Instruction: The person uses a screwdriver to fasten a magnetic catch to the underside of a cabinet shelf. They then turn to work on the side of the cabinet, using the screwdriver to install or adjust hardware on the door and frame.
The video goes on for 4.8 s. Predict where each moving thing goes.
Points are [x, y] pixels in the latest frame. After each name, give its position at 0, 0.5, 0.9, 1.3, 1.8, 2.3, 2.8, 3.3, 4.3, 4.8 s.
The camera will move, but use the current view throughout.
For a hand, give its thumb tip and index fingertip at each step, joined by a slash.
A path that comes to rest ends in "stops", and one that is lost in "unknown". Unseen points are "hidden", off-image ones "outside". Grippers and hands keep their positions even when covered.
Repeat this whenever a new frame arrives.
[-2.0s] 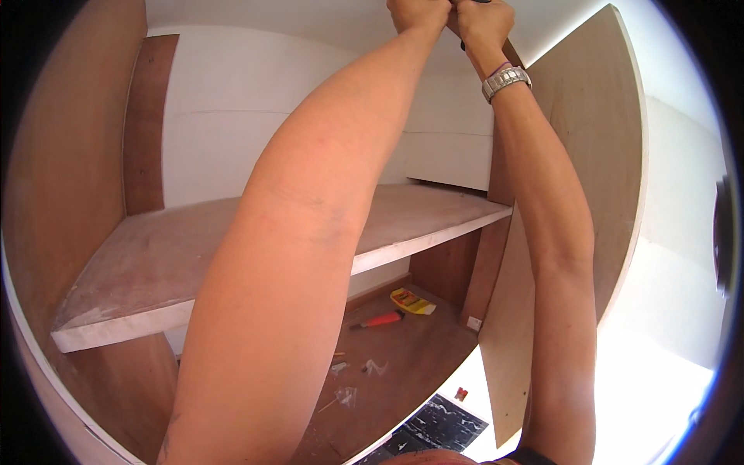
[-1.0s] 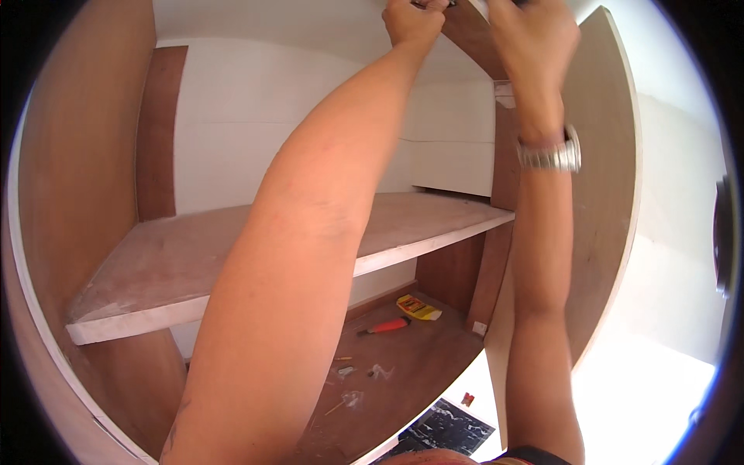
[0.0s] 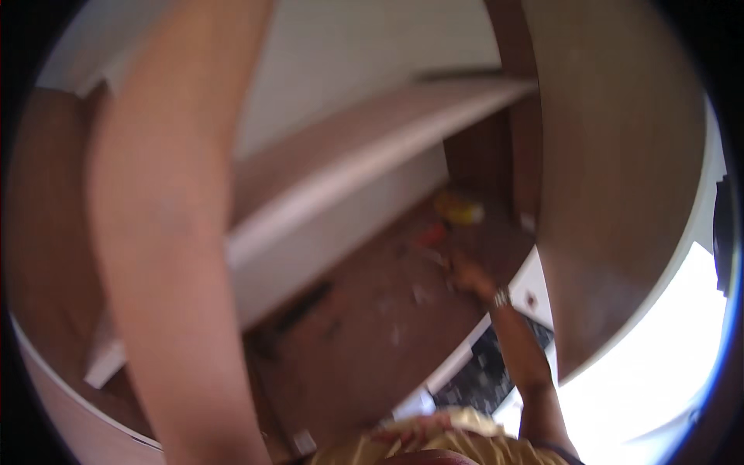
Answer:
black and yellow screwdriver: [460, 270] [438, 253] [463, 229] [522, 153] outside outside outside outside outside outside
small metal catch plate: [462, 248] [450, 278] stops
right hand: [447, 270]/[446, 264] [443, 267]/[443, 261] [451, 237]/[455, 231] [503, 177]/[524, 121] outside outside outside outside outside outside

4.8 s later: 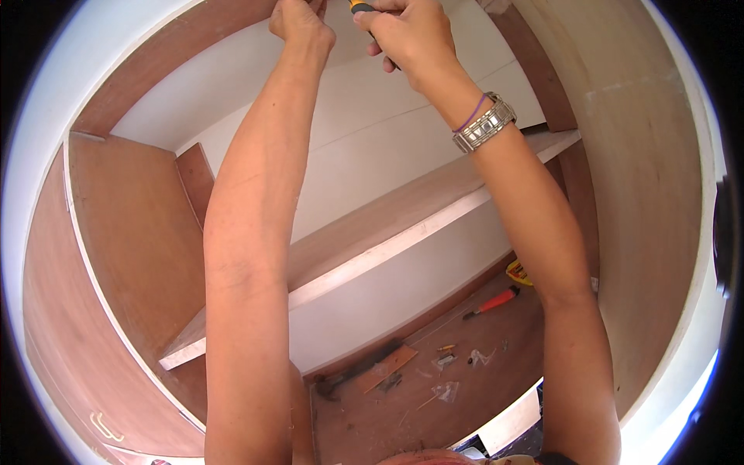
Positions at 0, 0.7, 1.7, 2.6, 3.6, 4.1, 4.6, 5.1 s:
black and yellow screwdriver: [359, 7] [375, 30] [348, 29] [339, 31] [351, 31] [348, 31] [358, 27] outside
right hand: [368, 15]/[377, 23] [380, 47]/[393, 36] [347, 42]/[356, 43] [344, 34]/[342, 42] [351, 54]/[366, 44] [357, 44]/[373, 30] [363, 49]/[380, 36] [371, 9]/outside

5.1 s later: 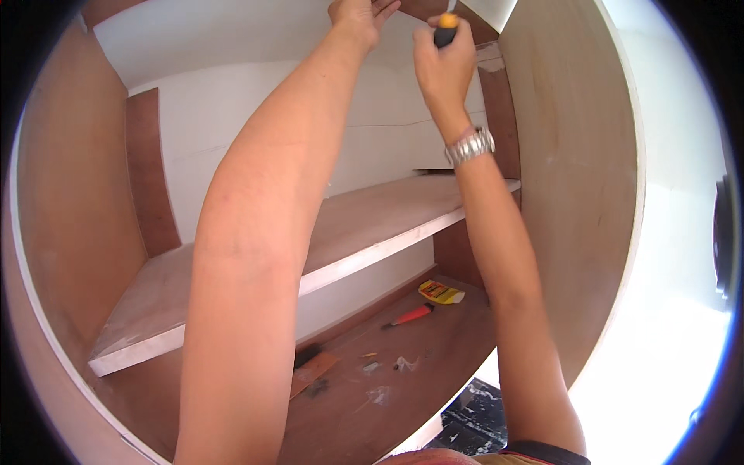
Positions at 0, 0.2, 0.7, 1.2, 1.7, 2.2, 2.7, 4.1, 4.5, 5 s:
black and yellow screwdriver: [448, 23] [439, 12] outside outside outside outside outside [443, 4] [435, 71] [425, 78]
left hand: outside outside outside outside outside outside outside outside [382, 9]/[385, 17] [403, 12]/[411, 17]
right hand: [421, 30]/[437, 24] outside outside outside outside outside outside outside/[423, 6] [425, 77]/[433, 78] [419, 86]/[422, 75]

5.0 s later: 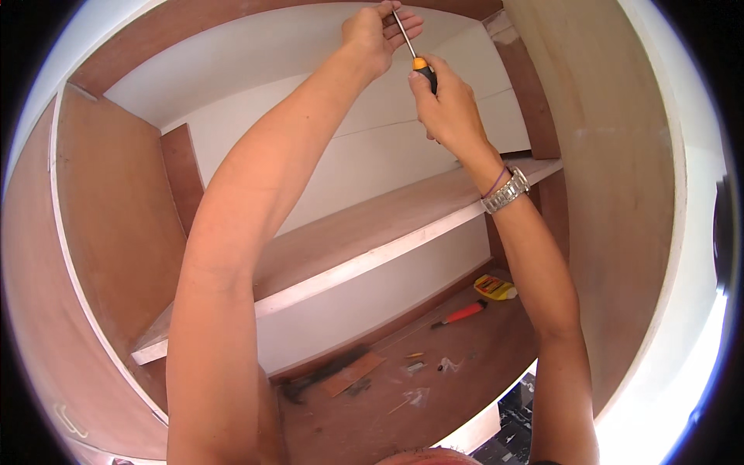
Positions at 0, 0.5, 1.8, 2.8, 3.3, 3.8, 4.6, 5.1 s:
black and yellow screwdriver: [421, 66] [416, 58] [379, 44] [371, 41] stops
left hand: [385, 5]/[396, 8] [379, 6]/[392, 6] outside outside outside outside stops
right hand: [415, 76]/[419, 64] [416, 63]/[415, 67] [380, 56]/[388, 39] [371, 57]/[380, 42] stops

